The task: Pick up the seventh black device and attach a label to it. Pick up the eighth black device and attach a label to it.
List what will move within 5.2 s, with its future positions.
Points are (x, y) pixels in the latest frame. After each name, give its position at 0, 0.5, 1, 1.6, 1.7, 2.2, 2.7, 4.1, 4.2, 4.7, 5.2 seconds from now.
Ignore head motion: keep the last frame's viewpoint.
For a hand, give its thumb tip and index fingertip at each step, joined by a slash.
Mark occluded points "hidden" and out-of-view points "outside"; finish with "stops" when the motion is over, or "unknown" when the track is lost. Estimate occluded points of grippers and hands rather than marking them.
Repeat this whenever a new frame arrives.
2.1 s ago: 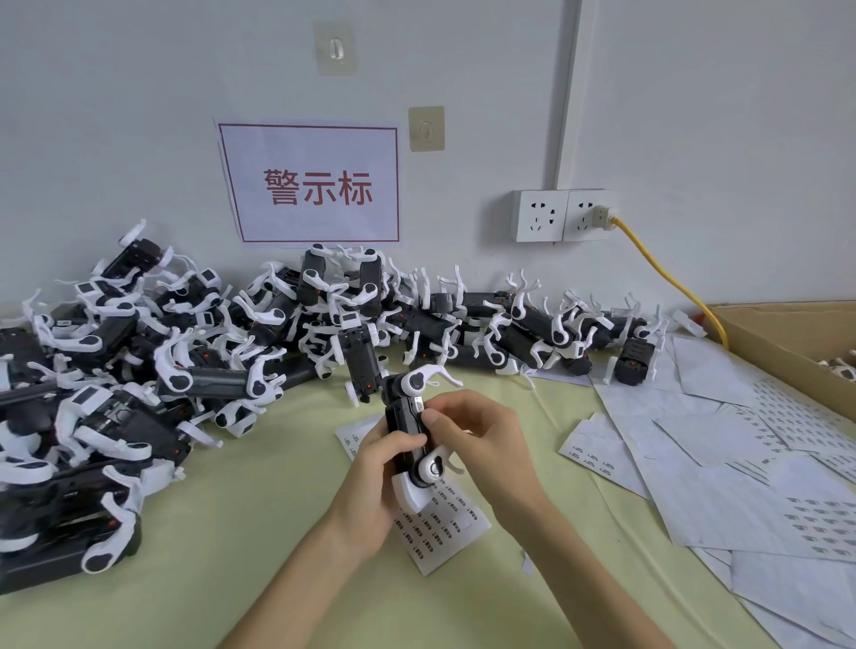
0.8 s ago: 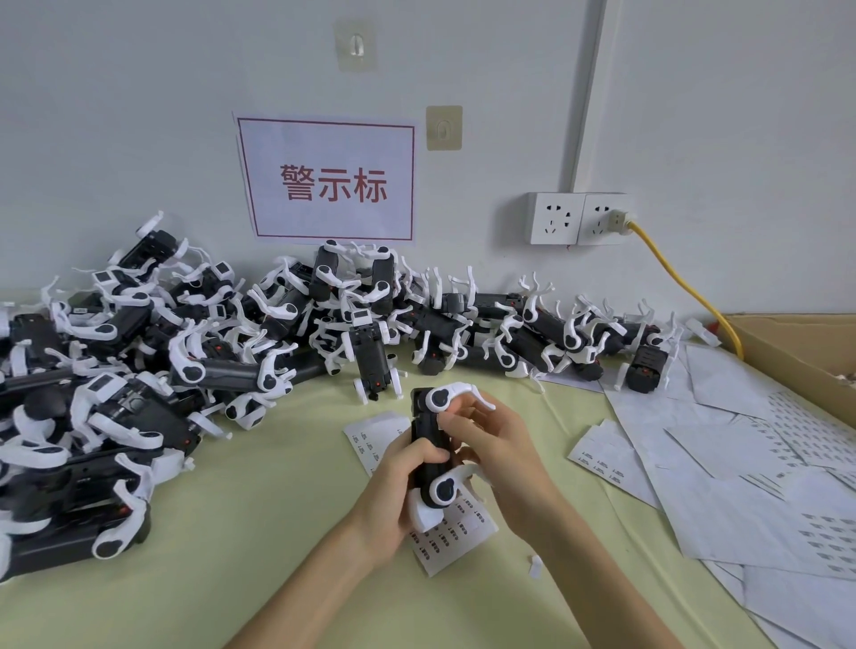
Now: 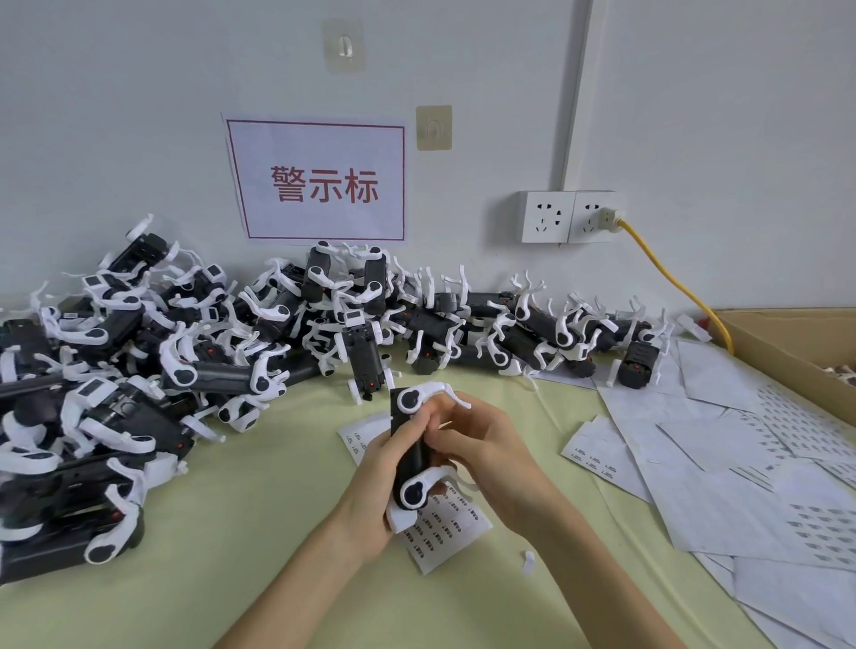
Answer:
black device with white legs: (409, 451) (414, 446) (437, 452) (526, 393) (596, 343) hidden hidden hidden hidden hidden hidden
black device with white legs: (362, 357) (362, 357) (362, 357) (362, 357) (362, 357) (362, 357) (362, 357) (380, 389) (367, 383) (378, 384) (376, 399)
white label sheet: (419, 503) (419, 503) (419, 503) (419, 503) (419, 503) (433, 483) (435, 473) (419, 479) stops
left hand: (438, 407)/(464, 419) (437, 439)/(444, 438) (450, 446)/(457, 457) (396, 429)/(405, 432) (412, 447)/(418, 452) (432, 474)/(442, 474) (445, 469)/(451, 448) (369, 382)/(378, 378) (354, 380)/(371, 377) (352, 374)/(387, 370) (378, 389)/(398, 383)
right hand: (425, 438)/(428, 434) (478, 420)/(464, 404) (466, 409)/(449, 401) (567, 381)/(538, 391) (650, 351)/(609, 357) (756, 361)/(730, 335) (426, 362)/(429, 354) (399, 389)/(382, 358) (401, 388)/(391, 359) (393, 414)/(384, 363) (395, 410)/(380, 361)

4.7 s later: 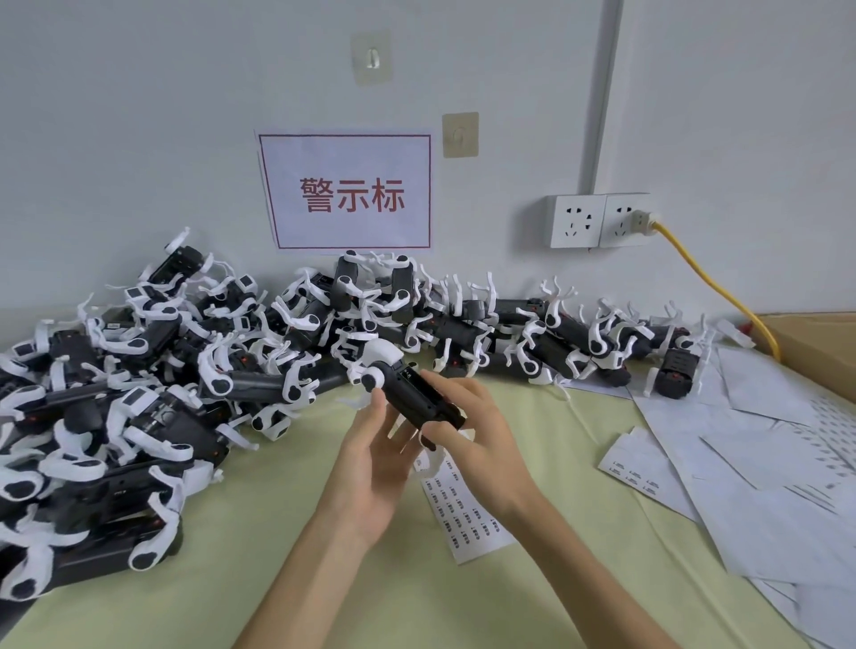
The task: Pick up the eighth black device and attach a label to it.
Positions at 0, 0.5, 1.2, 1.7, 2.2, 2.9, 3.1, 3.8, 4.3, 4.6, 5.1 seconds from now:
black device with white legs: (412, 395) (410, 410) (378, 401) (430, 376) (502, 382) (504, 389) stops
white label sheet: (461, 498) (461, 498) (461, 498) (461, 498) (457, 500) (440, 487) (433, 495) (454, 523) (464, 523) stops
left hand: (384, 385)/(418, 380) (410, 400)/(429, 393) (357, 385)/(383, 385) (363, 392)/(363, 392) (445, 477)/(422, 434) (419, 468)/(444, 416) (422, 465)/(450, 413) (408, 407)/(411, 452) (413, 418)/(430, 446) (406, 404)/(426, 442) (408, 406)/(426, 451)
right hand: (427, 425)/(416, 373) (428, 421)/(412, 371) (413, 419)/(408, 378) (461, 387)/(474, 357) (500, 401)/(531, 379) (444, 410)/(437, 389) (436, 412)/(431, 391) (430, 429)/(418, 420) (424, 421)/(416, 413) (420, 426)/(418, 424) (422, 426)/(419, 425)

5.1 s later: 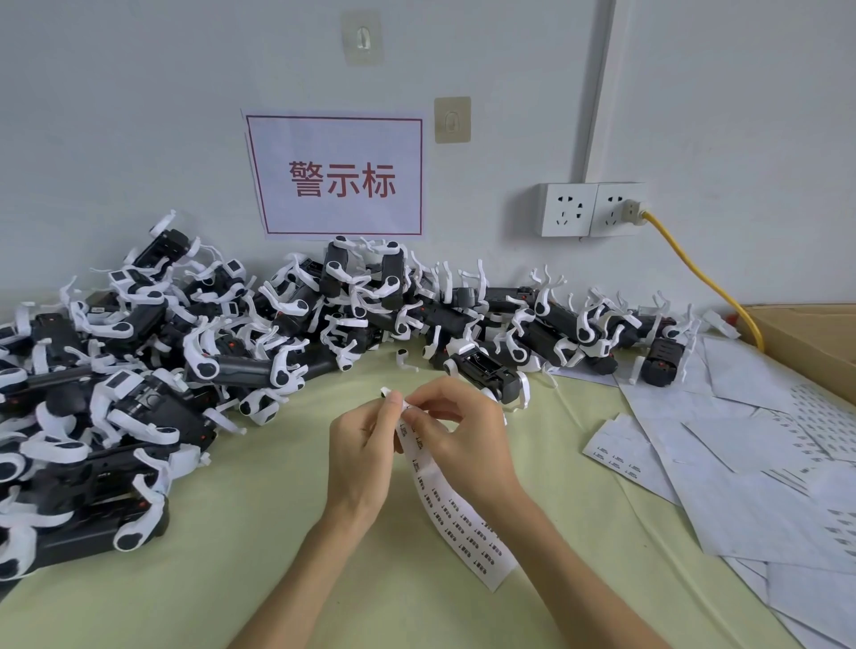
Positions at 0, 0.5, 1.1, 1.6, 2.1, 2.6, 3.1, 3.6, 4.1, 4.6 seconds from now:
black device with white legs: (486, 373) (486, 373) (486, 373) (486, 373) (486, 373) (486, 373) (486, 373) (467, 375) (429, 412) (407, 398)
white label sheet: (445, 499) (446, 498) (447, 500) (422, 475) stops
left hand: (395, 390)/(413, 434) (392, 388)/(418, 430) (390, 401)/(406, 431) (365, 417)/(295, 382) (412, 407)/(416, 403) (410, 397)/(425, 392) (393, 407)/(410, 396) (400, 392)/(405, 377) (427, 393)/(455, 420) (402, 383)/(429, 402)
right hand: (409, 411)/(406, 409) (409, 412)/(407, 409) (415, 408)/(412, 400) (426, 394)/(430, 364) (423, 405)/(426, 382) (427, 396)/(423, 399) (471, 398)/(528, 351) (486, 357)/(526, 327) (457, 370)/(464, 343) (469, 365)/(468, 370)

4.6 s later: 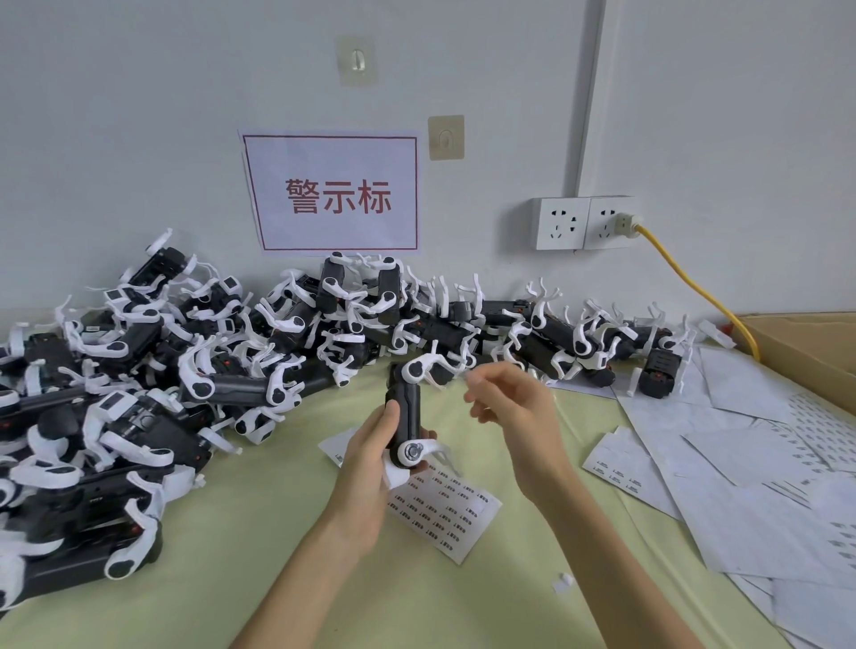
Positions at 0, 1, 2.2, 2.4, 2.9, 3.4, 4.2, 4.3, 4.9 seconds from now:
black device with white legs: (404, 418) (412, 422) (413, 423) (413, 424) (406, 429) (407, 434) (406, 439) stops
left hand: (399, 401)/(427, 418) (417, 412)/(426, 399) (419, 415)/(422, 399) (421, 416)/(424, 402) (420, 410)/(424, 418) (408, 401)/(431, 417) (403, 416)/(443, 441) (407, 418)/(444, 443) (402, 417)/(432, 447)
right hand: (467, 381)/(465, 386) (438, 399)/(438, 412) (440, 402)/(442, 417) (439, 404)/(441, 415) (423, 412)/(438, 428) (411, 408)/(435, 448) (441, 398)/(443, 438) stops

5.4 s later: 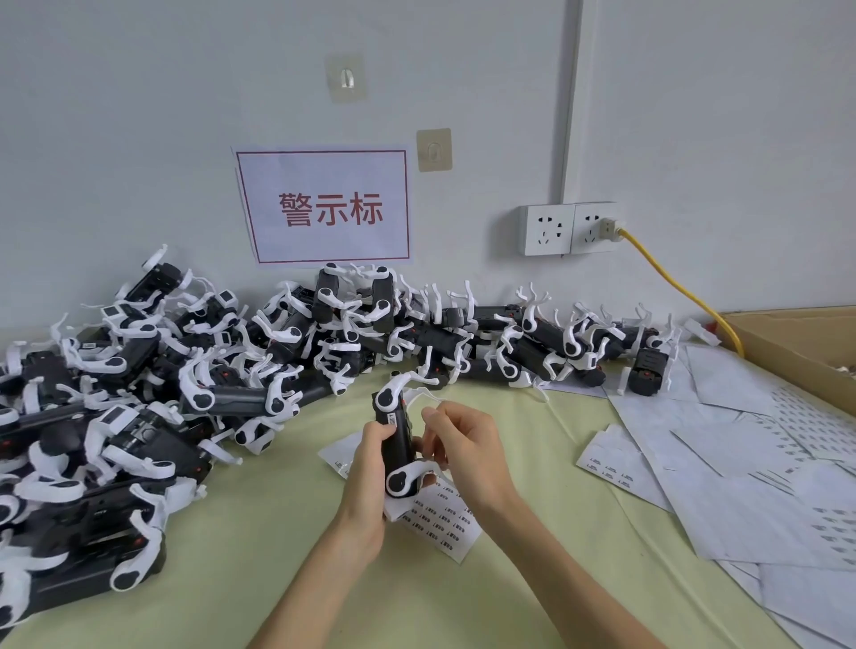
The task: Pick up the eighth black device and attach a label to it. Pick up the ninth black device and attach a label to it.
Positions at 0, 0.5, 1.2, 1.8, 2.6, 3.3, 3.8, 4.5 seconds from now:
black device with white legs: (397, 443) (404, 443) (434, 478) (840, 273) hidden hidden hidden hidden
black device with white legs: (383, 297) (383, 297) (383, 297) (383, 297) (383, 297) (403, 314) (473, 391) (386, 402)
left hand: (396, 425)/(428, 450) (404, 425)/(423, 451) (463, 444)/(466, 470) (368, 412)/(404, 426) (436, 469)/(446, 470) (430, 467)/(441, 472) (406, 433)/(420, 429) (386, 395)/(410, 397)
right hand: (426, 412)/(430, 448) (472, 382)/(474, 423) (460, 416)/(447, 423) (786, 333)/(727, 327) (402, 354)/(420, 322) (395, 346)/(394, 327) (465, 406)/(446, 381) (416, 438)/(420, 380)

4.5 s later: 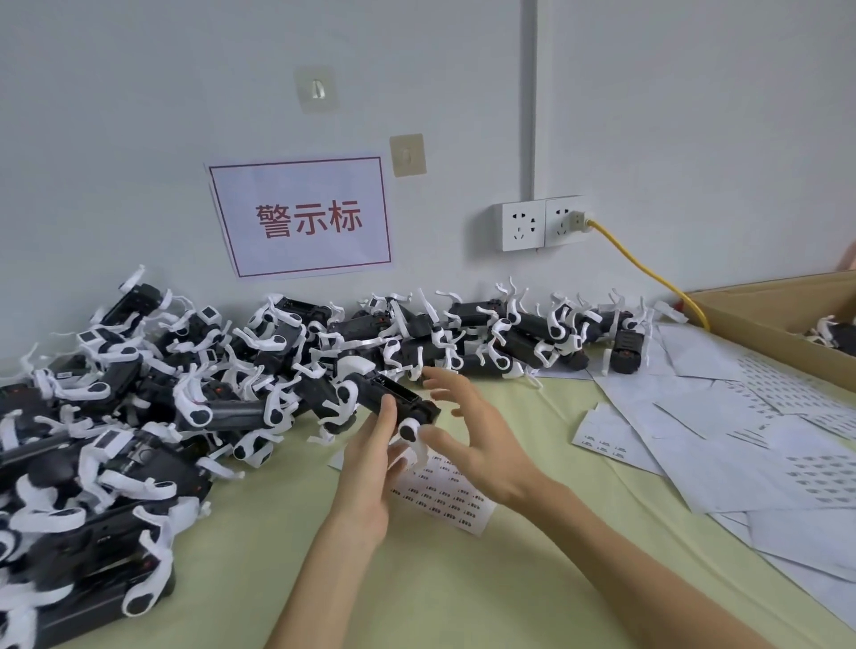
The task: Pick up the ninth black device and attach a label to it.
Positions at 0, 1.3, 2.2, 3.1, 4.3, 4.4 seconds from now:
black device with white legs: (388, 399) (415, 411) (470, 389) (491, 399) hidden hidden
white label sheet: (421, 484) (421, 484) (429, 480) (453, 464) (430, 488) (430, 489)
left hand: (388, 391)/(410, 393) (397, 390)/(426, 383) (414, 458)/(373, 444) (433, 435)/(437, 394) (431, 422)/(442, 411) (434, 422)/(441, 410)
right hand: (422, 429)/(419, 375) (416, 458)/(397, 381) (462, 414)/(465, 372) (454, 389)/(449, 374) (431, 412)/(432, 402) (432, 413)/(432, 406)

